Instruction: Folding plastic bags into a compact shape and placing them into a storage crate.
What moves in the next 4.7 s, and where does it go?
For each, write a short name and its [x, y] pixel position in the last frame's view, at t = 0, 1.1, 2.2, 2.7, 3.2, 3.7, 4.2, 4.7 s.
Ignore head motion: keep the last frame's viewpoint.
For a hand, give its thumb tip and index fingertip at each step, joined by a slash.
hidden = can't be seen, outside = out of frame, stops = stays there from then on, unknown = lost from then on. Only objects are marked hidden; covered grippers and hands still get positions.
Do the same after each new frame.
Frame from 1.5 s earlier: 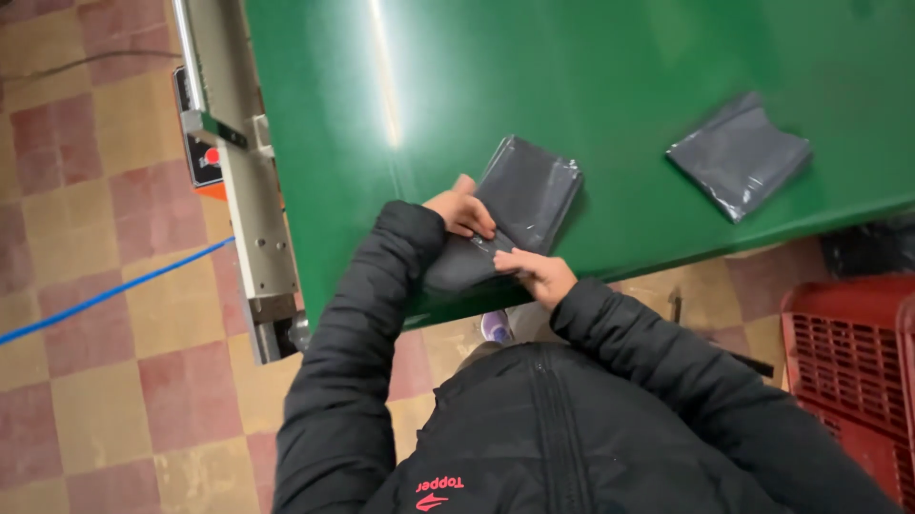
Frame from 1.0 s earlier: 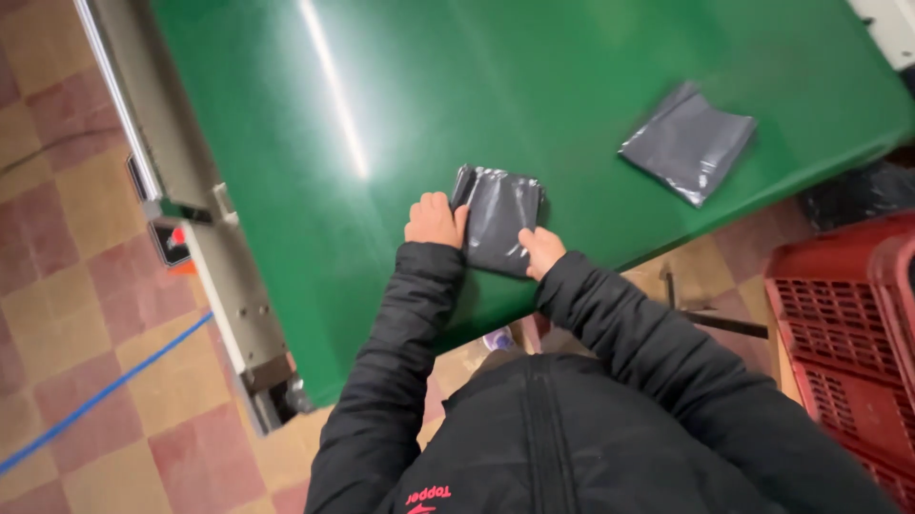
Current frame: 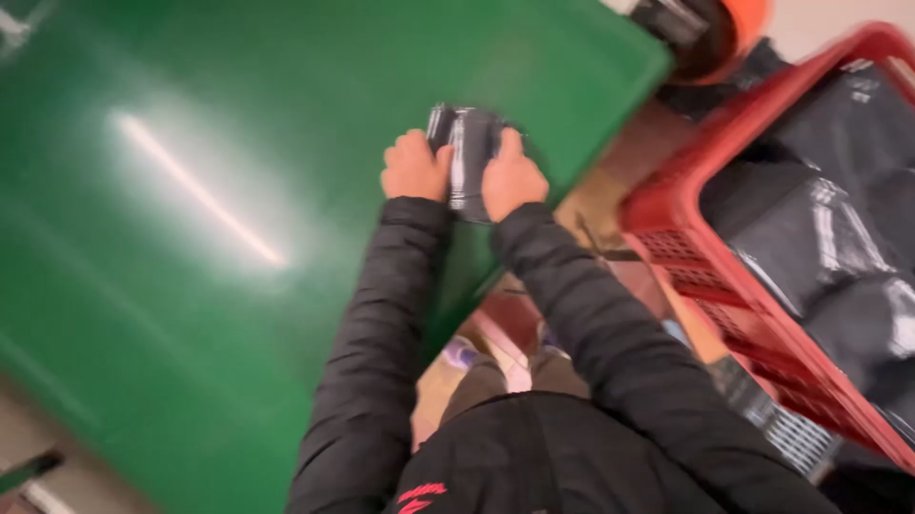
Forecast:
dark gray plastic bag: [473, 160] outside hidden hidden hidden hidden hidden hidden
dark gray plastic bag: [473, 164] outside hidden hidden hidden hidden hidden hidden
dark gray plastic bag: hidden hidden outside outside [210, 487] [158, 428] [231, 295] [185, 312]
left hand: [448, 148]/[421, 145] [821, 337]/[859, 326] [433, 398]/[420, 409] [461, 364]/[437, 328] [485, 317]/[483, 310] [285, 307]/[290, 295] [260, 235]/[254, 244] [263, 251]/[307, 219]
right hand: [494, 160]/[507, 131] outside [509, 330]/[508, 300] [551, 240]/[533, 238] [557, 302]/[543, 262] [498, 201]/[510, 187] [366, 132]/[359, 92] [344, 164]/[334, 158]

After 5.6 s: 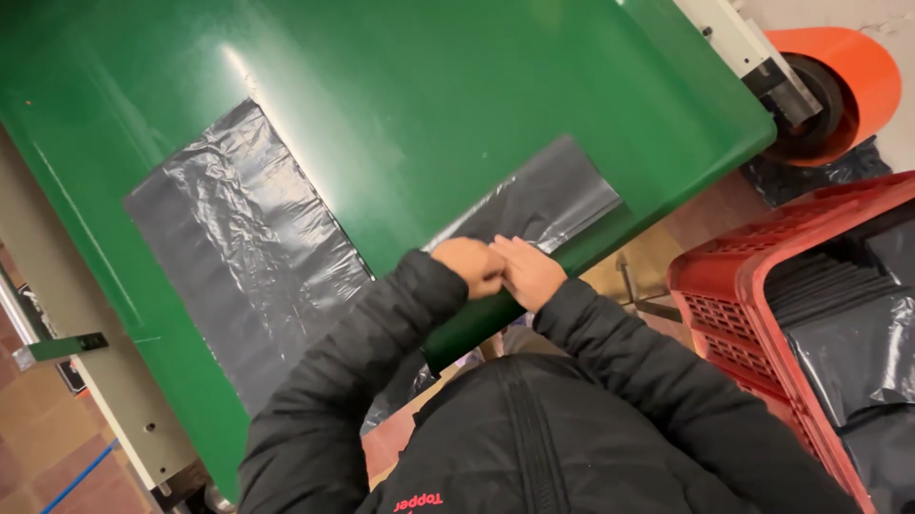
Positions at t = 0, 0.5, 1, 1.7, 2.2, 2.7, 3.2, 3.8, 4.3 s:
dark gray plastic bag: [536, 207] [543, 202] [550, 191] [557, 233] stops
dark gray plastic bag: [254, 264] [254, 264] [254, 264] [283, 246] [266, 271] [322, 269] [319, 258] [289, 248] [332, 265]
left hand: [495, 266]/[491, 263] [501, 192]/[490, 195] [504, 185]/[493, 186] [332, 392]/[317, 356] [277, 436]/[279, 416] [219, 224]/[221, 219] [216, 220]/[207, 216] [177, 237]/[253, 224] [296, 323]/[285, 306]
right hand: [508, 273]/[495, 253] [561, 231]/[552, 220] [501, 211]/[504, 198] [436, 365]/[412, 324] [403, 375]/[394, 369] [334, 180]/[336, 169] [340, 186]/[337, 159] [317, 224]/[313, 225] [374, 302]/[356, 284]

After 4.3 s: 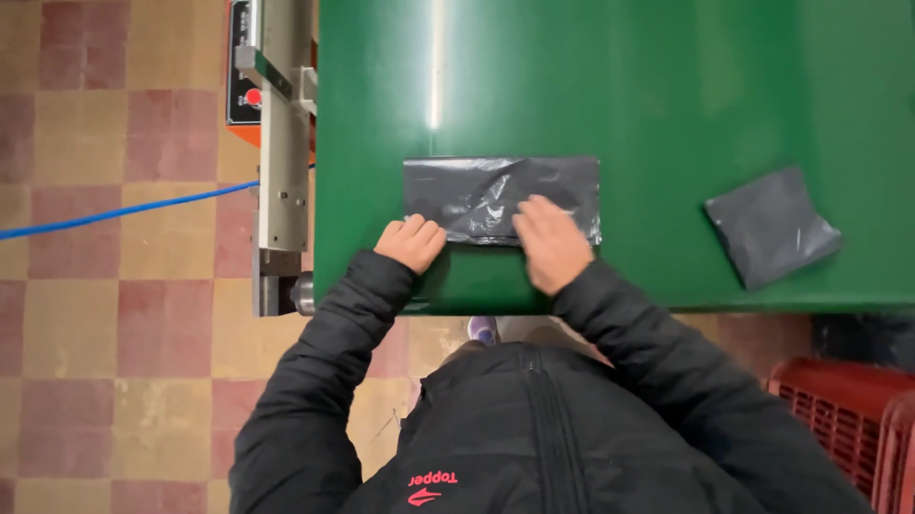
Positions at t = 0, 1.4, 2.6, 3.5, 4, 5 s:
dark gray plastic bag: [772, 226] [784, 124] outside hidden hidden hidden
dark gray plastic bag: [500, 200] [751, 134] outside hidden hidden hidden
dark gray plastic bag: hidden hidden hidden outside outside [798, 121]
left hand: [441, 248]/[440, 228] [735, 95]/[714, 91] outside [675, 257]/[658, 271] [656, 264]/[642, 271] [744, 246]/[756, 235]
right hand: [533, 246]/[523, 224] [787, 136]/[843, 118] outside outside [760, 229]/[751, 223] [851, 266]/[890, 241]

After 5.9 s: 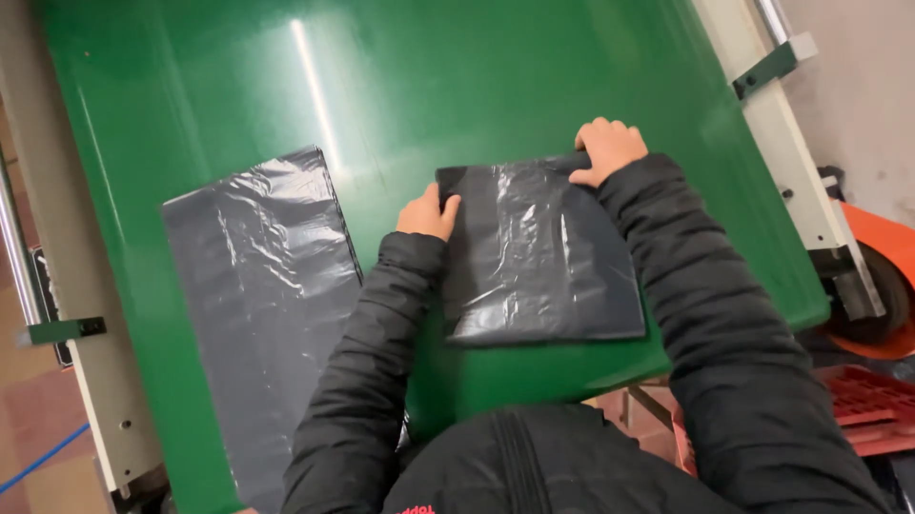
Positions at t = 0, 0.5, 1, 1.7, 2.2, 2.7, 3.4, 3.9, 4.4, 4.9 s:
dark gray plastic bag: [540, 254] [540, 242] [617, 326] [614, 331] [616, 345] [563, 388] [538, 459] stops
dark gray plastic bag: [269, 314] [269, 314] [269, 314] [269, 314] [269, 314] [269, 314] [345, 346] [319, 354] [318, 345] [310, 344]
left hand: [457, 197]/[441, 191] [489, 211]/[509, 202] [500, 311]/[477, 278] [543, 270]/[548, 293] [547, 294]/[535, 292] [448, 454]/[438, 411] [305, 502]/[310, 483] [231, 455]/[232, 435] [218, 293]/[212, 283] [298, 364]/[288, 332]
right hand: [570, 175]/[578, 141] [584, 177]/[580, 171] [637, 326]/[630, 317] [601, 349]/[598, 333] [551, 325]/[559, 318] [537, 342]/[533, 309] [435, 467]/[406, 456] [396, 444]/[386, 426] [327, 275]/[325, 254] [344, 274]/[342, 253]

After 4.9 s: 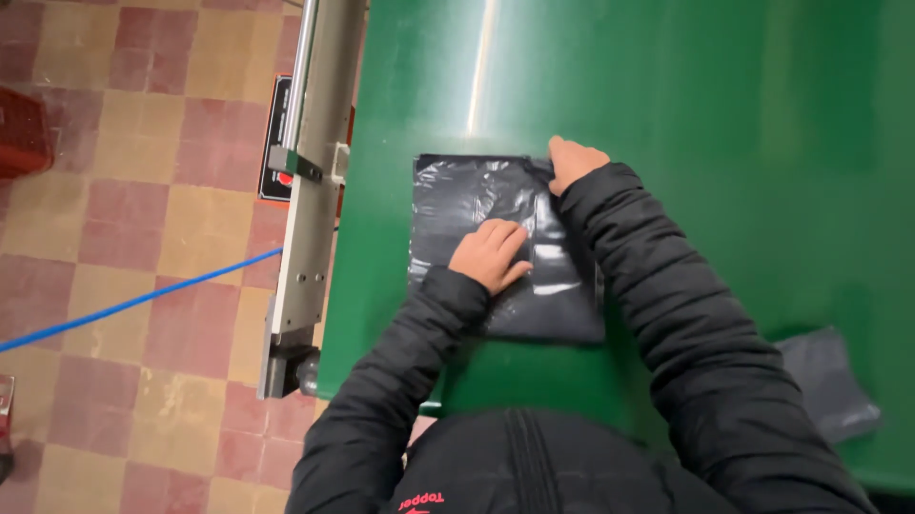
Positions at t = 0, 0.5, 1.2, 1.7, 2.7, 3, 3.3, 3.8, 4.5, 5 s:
dark gray plastic bag: [826, 383] [826, 383] [826, 383] [826, 383] [908, 208] outside outside outside hidden hidden
dark gray plastic bag: [503, 248] [530, 339] [616, 391] [674, 280] outside outside outside outside hidden hidden
left hand: [518, 260]/[516, 227] [407, 221]/[441, 215] [532, 297]/[525, 306] [566, 229]/[546, 222] [782, 177]/[766, 159] [796, 208]/[801, 190] outside [895, 310]/[904, 296] [633, 312]/[616, 325] [531, 335]/[528, 288]
right hand: [553, 182]/[556, 160] [578, 310]/[571, 306] [546, 356]/[541, 342] [603, 263]/[598, 268] [813, 212]/[868, 193] [846, 233]/outside outside outside [762, 303]/[788, 268] [591, 328]/[619, 274]

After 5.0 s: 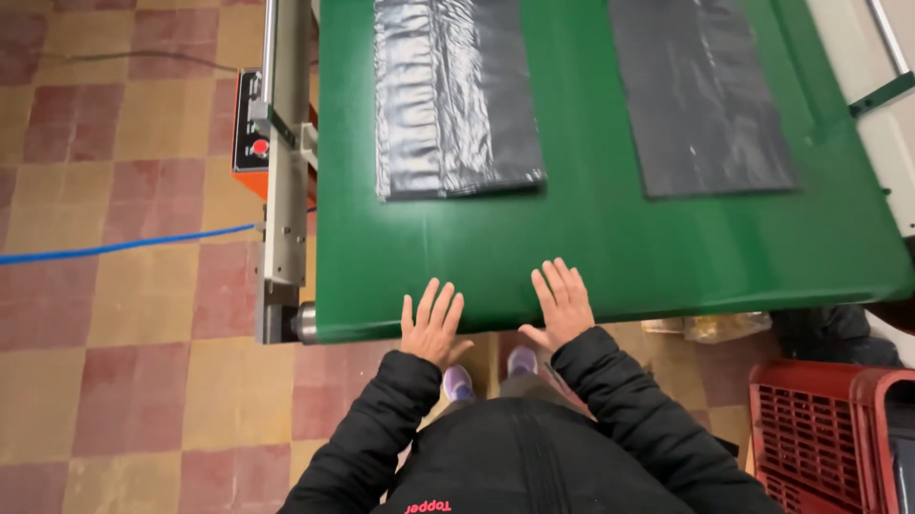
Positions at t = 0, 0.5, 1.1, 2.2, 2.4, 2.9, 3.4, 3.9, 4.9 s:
dark gray plastic bag: [456, 94] [424, 192] [382, 233] [421, 232] [422, 228] [456, 240] [468, 239] [434, 215] [434, 215]
dark gray plastic bag: [701, 94] [701, 94] [701, 94] [701, 94] [701, 94] [701, 94] [701, 94] [701, 94] [601, 103]
left hand: [469, 344]/[458, 296] [375, 341]/[377, 329] [308, 197]/[296, 204] [329, 211]/[360, 211] [360, 239]/[344, 213] [429, 274]/[431, 283] [439, 221]/[423, 228] [598, 287]/[617, 251] [522, 91]/[514, 98]
right hand: [522, 330]/[536, 273] [497, 342]/[495, 326] [423, 155]/[424, 146] [464, 253]/[456, 243] [475, 259]/[467, 248] [449, 304]/[436, 291] [490, 252]/[478, 253] [670, 297]/[647, 296] [648, 70]/[662, 51]

